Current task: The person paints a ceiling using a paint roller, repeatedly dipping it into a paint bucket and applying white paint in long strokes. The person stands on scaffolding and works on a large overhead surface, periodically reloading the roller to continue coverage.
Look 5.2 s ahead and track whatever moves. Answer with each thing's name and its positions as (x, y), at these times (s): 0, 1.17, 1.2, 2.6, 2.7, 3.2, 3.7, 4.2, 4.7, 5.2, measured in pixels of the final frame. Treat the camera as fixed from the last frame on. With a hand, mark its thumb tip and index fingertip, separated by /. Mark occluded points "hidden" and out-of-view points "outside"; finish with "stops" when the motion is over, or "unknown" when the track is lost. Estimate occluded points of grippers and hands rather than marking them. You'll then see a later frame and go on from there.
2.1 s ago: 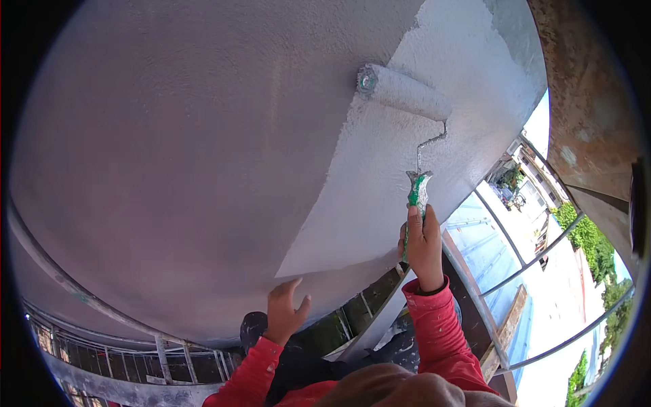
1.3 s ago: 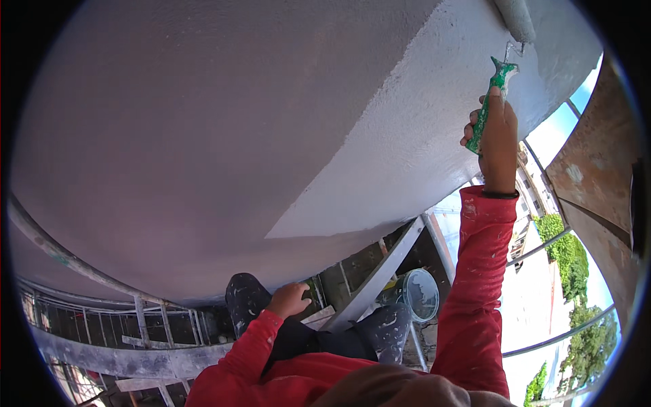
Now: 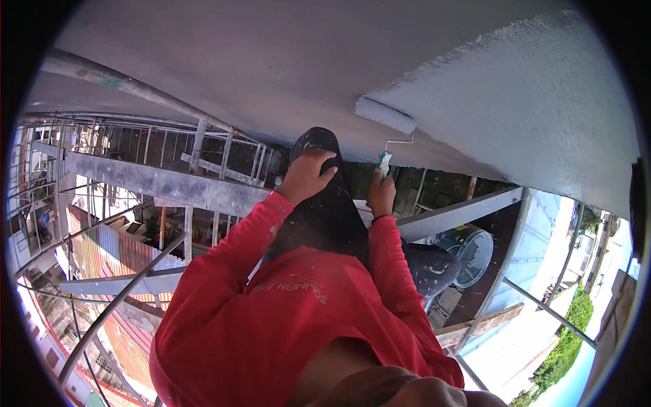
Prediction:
paint roller with green handle: (386, 155) (511, 134) (521, 134) hidden hidden hidden hidden hidden hidden hidden
left hand: (335, 170)/(333, 156) (502, 163)/(491, 173) (514, 162)/(501, 172) unknown
right hand: (377, 170)/(380, 182) (479, 182)/(497, 167) (487, 184)/(510, 168) unknown

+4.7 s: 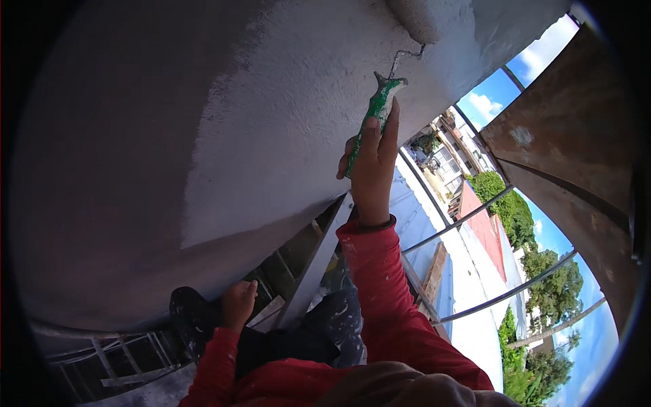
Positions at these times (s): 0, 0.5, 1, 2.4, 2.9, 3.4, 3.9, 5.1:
paint roller with green handle: (390, 82) (444, 91) (482, 48) (412, 126) (314, 215) (279, 250) (264, 257) (306, 156)
left hand: (253, 283)/(253, 293) (243, 292)/(243, 303) (243, 291)/(244, 303) (248, 293)/(247, 303) (251, 293)/(247, 300) (290, 260)/(289, 260) (277, 265)/(275, 265) (316, 183)/(314, 189)
right hand: (376, 118)/(390, 101) (434, 120)/(436, 105) (480, 67)/(472, 62) (407, 149)/(410, 137) (310, 234)/(317, 219) (286, 271)/(290, 252) (273, 281)/(277, 260) (302, 206)/(318, 174)

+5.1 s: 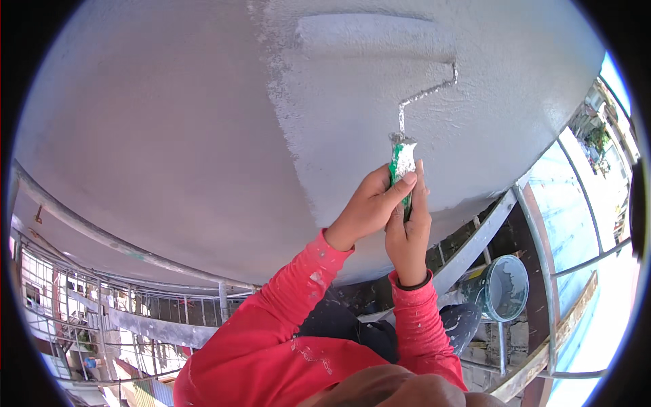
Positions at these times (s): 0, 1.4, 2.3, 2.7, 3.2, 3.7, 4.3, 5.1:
paint roller with green handle: (403, 142) (413, 248) (456, 276) (515, 296) (500, 293) (501, 292) (496, 295) (501, 294)
left hand: (411, 175)/(417, 182) (401, 303)/(397, 291) (418, 317)/(405, 292) (415, 318)/(404, 293) stops
right hand: (401, 200)/(419, 163) (404, 266)/(407, 277) (449, 296)/(449, 305) (504, 303)/(501, 307) (498, 294)/(498, 296) stops

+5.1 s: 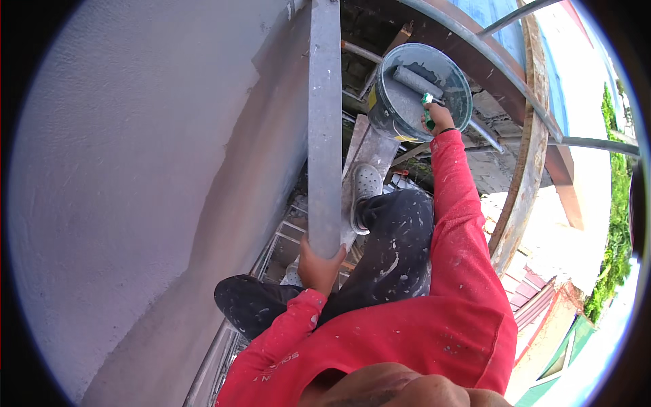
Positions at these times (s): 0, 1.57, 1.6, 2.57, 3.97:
paint roller with green handle: (427, 98) (445, 130) (446, 129) (239, 268) hidden
left hand: (342, 247)/(308, 235) (344, 243)/(308, 230) (344, 243)/(308, 229) (284, 344)/(237, 306) unknown
right hand: (423, 104)/(425, 107) (440, 155)/(450, 152) (441, 155)/(449, 151) (316, 290)/(261, 246) (313, 159)/(338, 143)

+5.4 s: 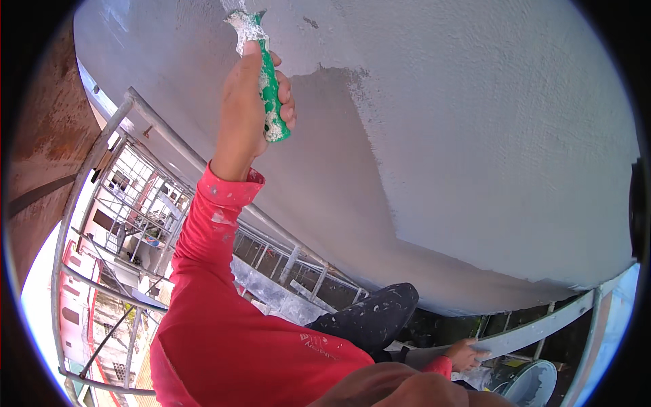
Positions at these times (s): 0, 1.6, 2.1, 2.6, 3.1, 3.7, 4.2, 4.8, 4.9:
paint roller with green handle: (246, 20) (359, 259) (323, 198) (224, 13) outside (276, 124) (335, 234) (350, 261) (347, 261)
left hand: (250, 44)/(279, 62) (359, 275)/(355, 288) (320, 221)/(327, 238) (221, 34)/(248, 62) outside (280, 143)/(293, 162) (335, 248)/(337, 257) (350, 270)/(343, 283) (346, 270)/(340, 282)

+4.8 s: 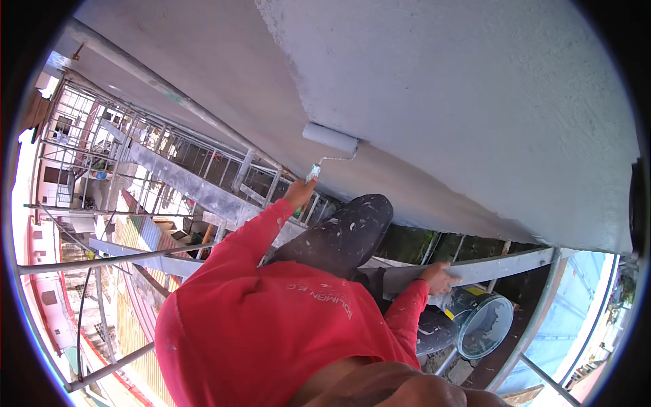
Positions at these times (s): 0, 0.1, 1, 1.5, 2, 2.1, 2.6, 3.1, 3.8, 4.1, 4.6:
paint roller with green handle: (316, 168) (313, 168) (223, 31) hidden (244, 31) (263, 78) (302, 161) (300, 159) (311, 164) (309, 164) (233, 64)
left hand: (317, 178)/(309, 193) (314, 178)/(306, 192) (220, 51)/(238, 82) unknown

